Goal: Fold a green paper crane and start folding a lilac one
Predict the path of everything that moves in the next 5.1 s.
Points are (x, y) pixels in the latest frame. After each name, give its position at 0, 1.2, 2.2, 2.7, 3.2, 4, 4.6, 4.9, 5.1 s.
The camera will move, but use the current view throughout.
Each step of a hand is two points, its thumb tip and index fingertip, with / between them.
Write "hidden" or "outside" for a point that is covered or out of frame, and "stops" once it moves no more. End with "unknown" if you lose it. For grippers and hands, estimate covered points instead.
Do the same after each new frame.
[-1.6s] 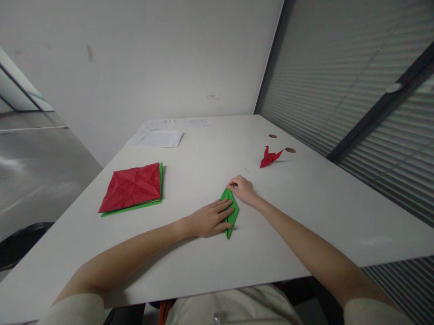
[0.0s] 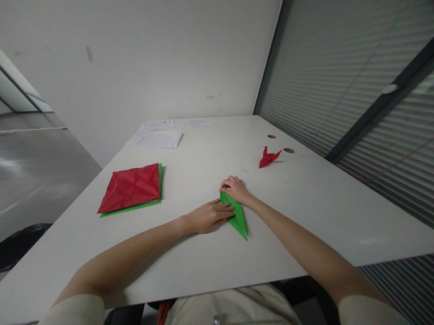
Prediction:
partly folded green paper crane: (233, 211) (235, 214) (221, 197) stops
left hand: (227, 220)/(237, 217) (225, 220)/(237, 214) (219, 206)/(216, 203) (217, 203)/(217, 204) (216, 207)/(219, 200) (216, 207)/(222, 207) stops
right hand: (220, 189)/(222, 189) (217, 192)/(222, 190) (227, 190)/(231, 192) (224, 192)/(229, 190) (227, 205)/(225, 197) (226, 202)/(225, 203) stops

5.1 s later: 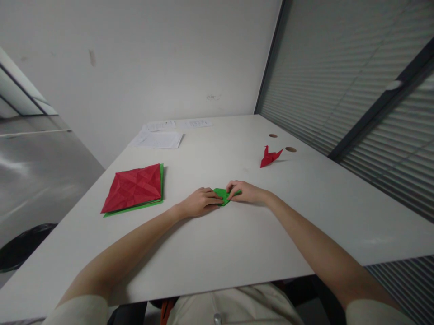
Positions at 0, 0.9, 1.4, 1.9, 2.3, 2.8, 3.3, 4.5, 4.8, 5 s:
left hand: (219, 207)/(225, 205) (218, 210)/(224, 207) (217, 199)/(221, 192) (219, 202)/(222, 197) (220, 203)/(222, 190) (218, 201)/(217, 186) (217, 200)/(218, 184) (219, 190)/(220, 193) stops
right hand: (231, 200)/(229, 202) (229, 196)/(231, 193) (230, 197)/(229, 192) (222, 196)/(223, 197) (224, 199)/(228, 200) (223, 191)/(222, 190) (224, 195)/(223, 195) (218, 188)/(226, 193) (219, 189)/(231, 196) (219, 188)/(232, 196)

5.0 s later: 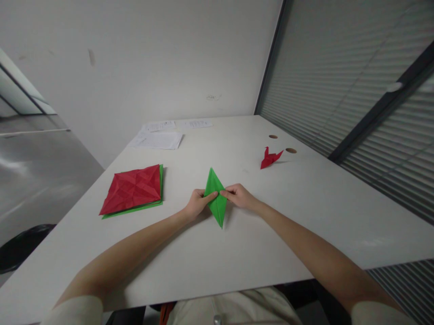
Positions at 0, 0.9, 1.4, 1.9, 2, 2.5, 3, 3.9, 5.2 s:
partly folded green paper crane: (216, 197) (216, 205) (218, 205) (219, 206) (219, 206) (226, 189) (225, 189) (225, 190) (217, 204)
left hand: (218, 193)/(219, 198) (213, 183)/(216, 184) (214, 184)/(218, 184) (216, 183)/(220, 184) (216, 183)/(219, 184) (220, 191)/(215, 191) (219, 190)/(216, 191) (218, 188)/(214, 192) (220, 187)/(218, 193)
right hand: (219, 192)/(232, 200) (218, 199)/(230, 209) (216, 199)/(223, 209) (213, 203)/(217, 210) (213, 203)/(217, 209) (222, 186)/(221, 192) (222, 188)/(220, 193) (221, 186)/(221, 194) (212, 201)/(216, 208)

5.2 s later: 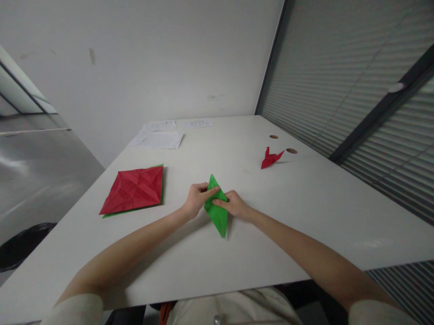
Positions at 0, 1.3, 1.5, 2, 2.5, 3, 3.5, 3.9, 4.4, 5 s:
partly folded green paper crane: (217, 205) (214, 199) (214, 200) (213, 192) (217, 189) (223, 198) stops
left hand: (220, 188)/(218, 194) (207, 178)/(209, 182) (208, 179)/(210, 184) (204, 175)/(205, 181) (204, 180)/(202, 184) (207, 198)/(212, 197) stops
right hand: (212, 201)/(216, 208) (217, 192)/(222, 205) (213, 200)/(215, 204) (210, 208)/(216, 210) (222, 200)/(226, 199) (232, 203)/(232, 193) (239, 199)/(239, 189) (236, 196)/(234, 188) (221, 206)/(223, 209) (228, 210)/(222, 209)

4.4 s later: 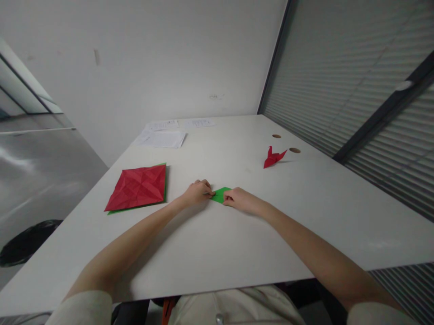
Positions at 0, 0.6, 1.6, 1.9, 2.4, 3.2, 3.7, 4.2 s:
left hand: (210, 196)/(214, 196) (209, 197)/(213, 196) (217, 202)/(225, 197) (222, 207)/(224, 201) (216, 203)/(220, 193) (217, 199)/(216, 199) stops
right hand: (224, 203)/(226, 206) (231, 207)/(225, 206) (228, 197)/(223, 199) (229, 196)/(224, 195) (229, 198)/(224, 198) (226, 200)/(223, 199) (224, 197)/(222, 197) (224, 194)/(224, 195)

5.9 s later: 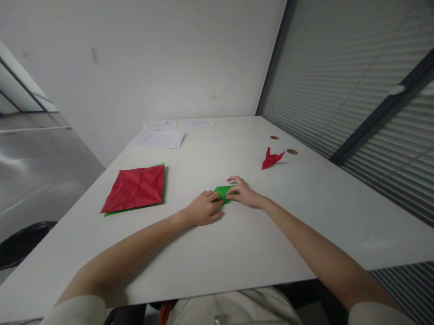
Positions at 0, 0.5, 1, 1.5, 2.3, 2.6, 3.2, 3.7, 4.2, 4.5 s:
right hand: (227, 198)/(227, 197) (227, 194)/(229, 194) (227, 193)/(229, 193) (227, 193)/(229, 194) (227, 193)/(228, 194) (227, 193)/(229, 194) (227, 193)/(231, 192) (227, 193)/(231, 192) (230, 190)/(236, 190) (232, 186)/(235, 187)

